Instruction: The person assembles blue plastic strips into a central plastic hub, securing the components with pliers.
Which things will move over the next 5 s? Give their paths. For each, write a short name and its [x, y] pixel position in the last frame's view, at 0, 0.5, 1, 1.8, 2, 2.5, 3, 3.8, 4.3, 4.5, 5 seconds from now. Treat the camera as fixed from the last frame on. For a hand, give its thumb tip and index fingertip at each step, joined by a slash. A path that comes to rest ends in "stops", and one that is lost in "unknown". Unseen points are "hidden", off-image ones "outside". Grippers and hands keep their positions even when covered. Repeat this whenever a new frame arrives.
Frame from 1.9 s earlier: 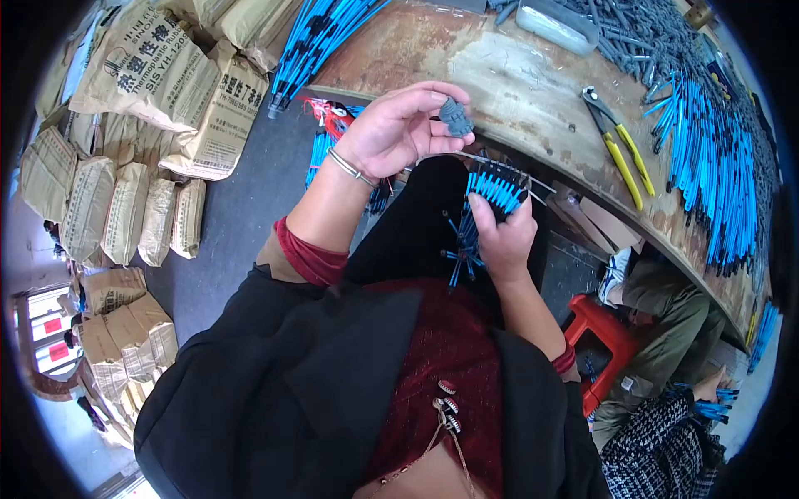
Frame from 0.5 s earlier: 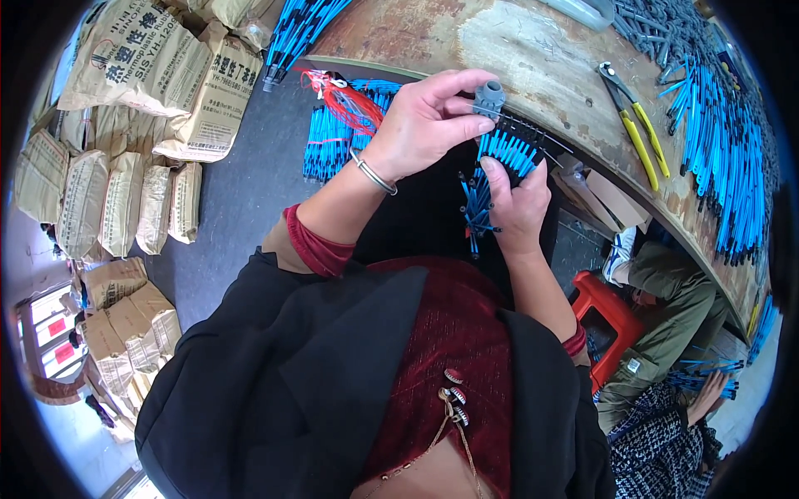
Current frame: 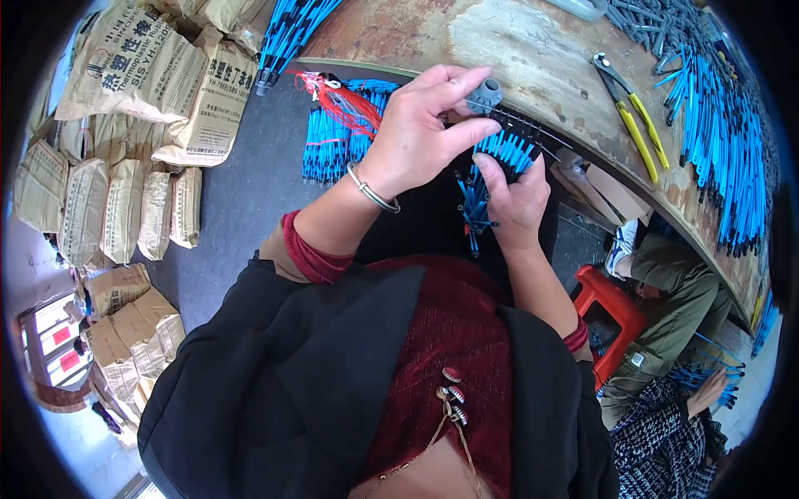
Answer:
gray notched plastic hub: [484, 96] [482, 106] [478, 115] [472, 113] [470, 119] [460, 121] [473, 142] [496, 100] [464, 108] [456, 111] [453, 99]
bundle of blue plastic strips with black joints: [492, 170] [492, 172] [488, 180] [482, 180] [480, 185] [475, 189] [473, 197] [484, 180] [475, 182] [471, 181] [462, 179]
left hand: [487, 135]/[494, 74] [481, 135]/[488, 89] [474, 145]/[479, 90] [468, 139]/[473, 101] [464, 139]/[476, 101] [450, 140]/[468, 105] [460, 161]/[490, 132] [498, 120]/[489, 97] [469, 133]/[464, 100] [459, 135]/[452, 100] [469, 123]/[456, 96]
right hand: [483, 154]/[505, 141] [480, 159]/[502, 145] [483, 163]/[496, 148] [487, 155]/[496, 148] [485, 153]/[492, 145] [475, 162]/[479, 150] [478, 171]/[464, 165] [494, 140]/[494, 137] [486, 152]/[487, 148] [475, 151]/[484, 151] [466, 143]/[474, 125]

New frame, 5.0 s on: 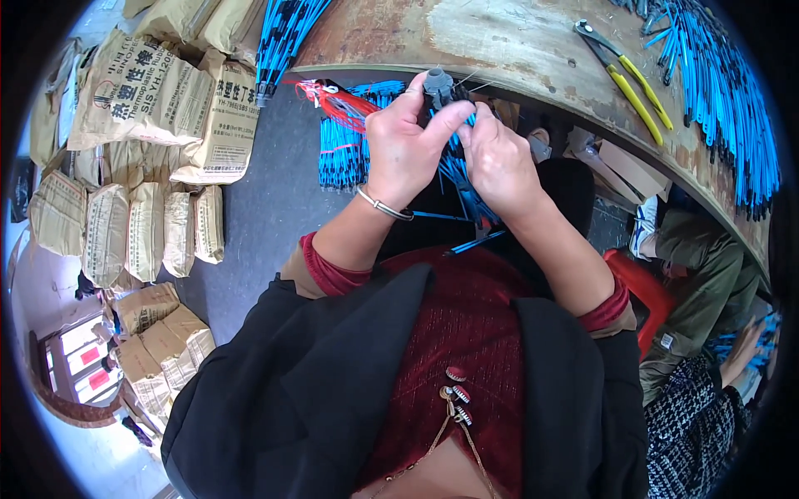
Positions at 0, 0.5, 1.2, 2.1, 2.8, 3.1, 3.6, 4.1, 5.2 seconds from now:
gray notched plastic hub: [438, 85] [439, 106] [425, 98] [419, 121] [428, 136] [439, 131] [475, 141] [474, 141] [517, 180]
bundle of blue plastic strips with black joints: [459, 162] [460, 170] [451, 177] [447, 189] [453, 197] [458, 195] [470, 209] [459, 211] [477, 229]
yellow-handled pliers: [622, 77] [622, 77] [622, 77] [622, 77] [622, 77] [622, 77] [667, 103] [577, 150] [571, 263]
left hand: [457, 106]/[442, 82] [449, 122]/[452, 94] [450, 112]/[438, 92] [449, 133]/[449, 116] [463, 145]/[454, 140] [471, 146]/[460, 134] [510, 168]/[512, 138] [515, 191]/[506, 140] [528, 241]/[549, 196]
right hand: [459, 127]/[466, 109] [463, 133]/[469, 138] [454, 133]/[458, 127] [457, 157]/[456, 136] [472, 167]/[475, 159] [509, 164]/[513, 144] [686, 81]/[680, 59] [592, 166]/[561, 135] [593, 324]/[545, 274]

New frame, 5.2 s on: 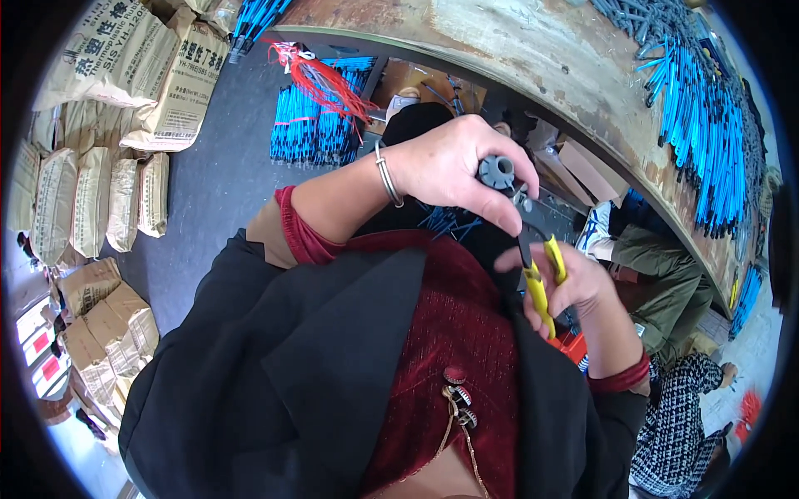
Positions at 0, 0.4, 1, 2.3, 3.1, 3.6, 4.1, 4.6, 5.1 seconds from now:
gray notched plastic hub: [497, 172] [488, 160] [485, 174] [475, 122] [454, 118] [485, 131] [480, 137] [484, 152] [491, 160]
bundle of blue plastic strips with black joints: [452, 217] [448, 211] [448, 218] [452, 188] [442, 192] [456, 206] [446, 203] [451, 217] [456, 220]
yellow-handled pliers: [537, 256] [540, 239] [531, 252] [559, 140] [609, 202] [563, 188] [547, 191] [545, 215] [545, 224]
left hand: [503, 232]/[526, 191] [506, 221]/[519, 183] [501, 216]/[523, 184] [509, 169]/[523, 126] [479, 166]/[484, 132] [509, 190]/[504, 152] [497, 194]/[504, 149] [500, 214]/[512, 173] [500, 223]/[513, 185]
right hand: [560, 313]/[511, 265] [541, 313]/[512, 247] [566, 308]/[514, 262] [513, 189]/[519, 167] [555, 205]/[573, 156] [592, 201]/[578, 173] [580, 225]/[573, 180] [542, 298]/[529, 239] [556, 254]/[566, 205]

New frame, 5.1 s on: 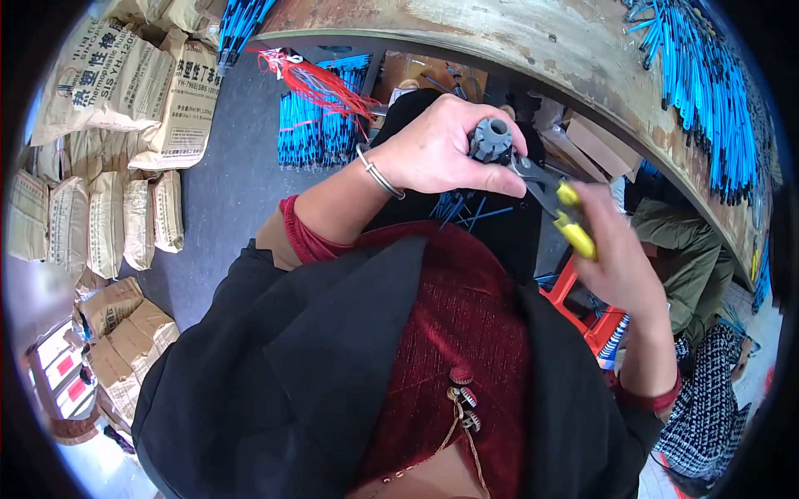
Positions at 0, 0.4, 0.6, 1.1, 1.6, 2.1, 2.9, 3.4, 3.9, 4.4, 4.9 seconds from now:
gray notched plastic hub: [492, 137] [487, 158] [488, 138] [477, 135] [460, 112] [499, 98] [426, 103] [381, 110] hidden hidden hidden
bundle of blue plastic strips with black joints: [459, 203] [453, 210] [459, 205] [456, 202] [453, 188] [469, 163] [423, 157] [509, 218] [472, 225] [480, 239] [496, 202]
yellow-handled pliers: [557, 202] [540, 245] [554, 206] [539, 207] [536, 187] [591, 71] [591, 80] stops
left hand: [506, 204]/[517, 162] [498, 213]/[514, 175] [508, 195]/[514, 155] [498, 189]/[504, 155] [491, 174]/[508, 108] [495, 181]/[491, 86] [400, 100]/[383, 61] [392, 97]/[446, 101] [419, 251]/[466, 176] [444, 205]/[456, 197] [490, 197]/[493, 198]
right hand: [571, 235]/[577, 181] [562, 307]/[518, 263] [567, 266]/[564, 190] [557, 238]/[545, 193] [570, 228]/[564, 185] [593, 105]/[612, 69] unknown

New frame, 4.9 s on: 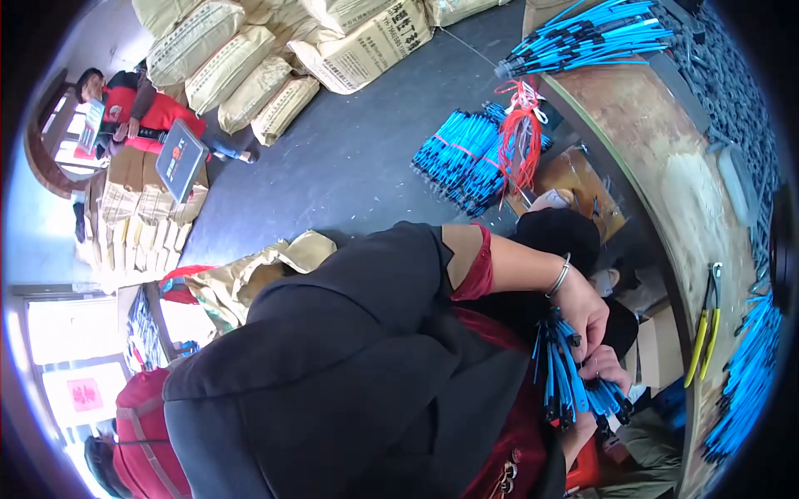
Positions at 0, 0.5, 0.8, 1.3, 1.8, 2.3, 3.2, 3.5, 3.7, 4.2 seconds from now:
bundle of blue plastic strips with black joints: [574, 374] [585, 372] [580, 383] [579, 366] [560, 373] [607, 353] [553, 378] [535, 393] [550, 380] [562, 363]
left hand: [571, 365]/[571, 364] [585, 344]/[583, 345] [580, 341]/[573, 347] [581, 330]/[572, 329] [514, 385]/[564, 359] [560, 382]/[594, 348] [534, 391]/[558, 378] [524, 398]/[544, 388] [539, 386]/[560, 371] [559, 371]/[579, 352]
right hand: [573, 377]/[599, 373] [586, 360]/[624, 349] [590, 382]/[647, 371] [594, 363]/[644, 358] [560, 376]/[608, 364] [617, 340]/[629, 321] [538, 398]/[575, 357] [530, 384]/[544, 378] [539, 381]/[553, 373] [516, 394]/[567, 356]

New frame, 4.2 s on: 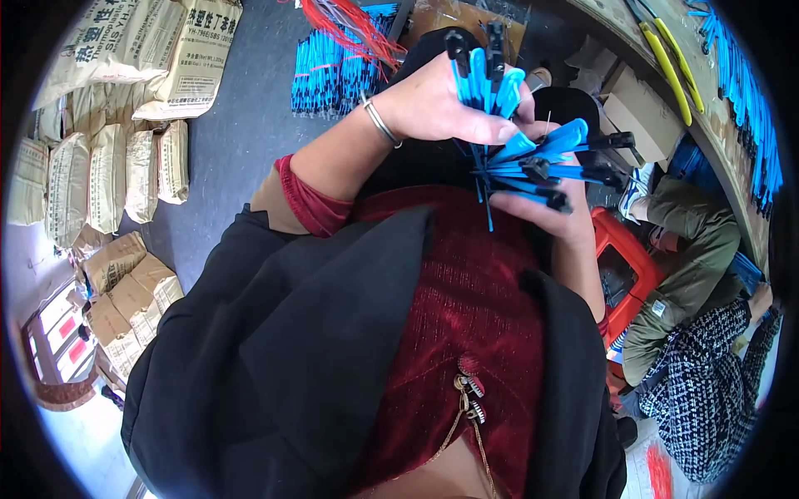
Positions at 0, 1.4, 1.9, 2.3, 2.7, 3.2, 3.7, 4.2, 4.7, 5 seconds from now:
bundle of blue plastic strips with black joints: [512, 140] [566, 129] [582, 127] [561, 103] [609, 104] [529, 128] [527, 99] [515, 115] [515, 116] [529, 104]
left hand: [509, 144]/[519, 119] [564, 121]/[585, 87] [585, 98]/[592, 80] [579, 72]/[585, 48] [578, 108]/[607, 75] [483, 150]/[542, 118] [501, 122]/[530, 93] [505, 145]/[521, 108] [518, 118]/[513, 105] [533, 121]/[534, 95]
right hand: [495, 202]/[515, 135] [586, 228]/[588, 235] [627, 296]/[615, 282] [574, 227]/[604, 177] [595, 160]/[662, 69] [529, 146]/[555, 96] [517, 127]/[543, 83] [499, 141]/[535, 72] [504, 139]/[530, 124] [502, 136]/[530, 125]

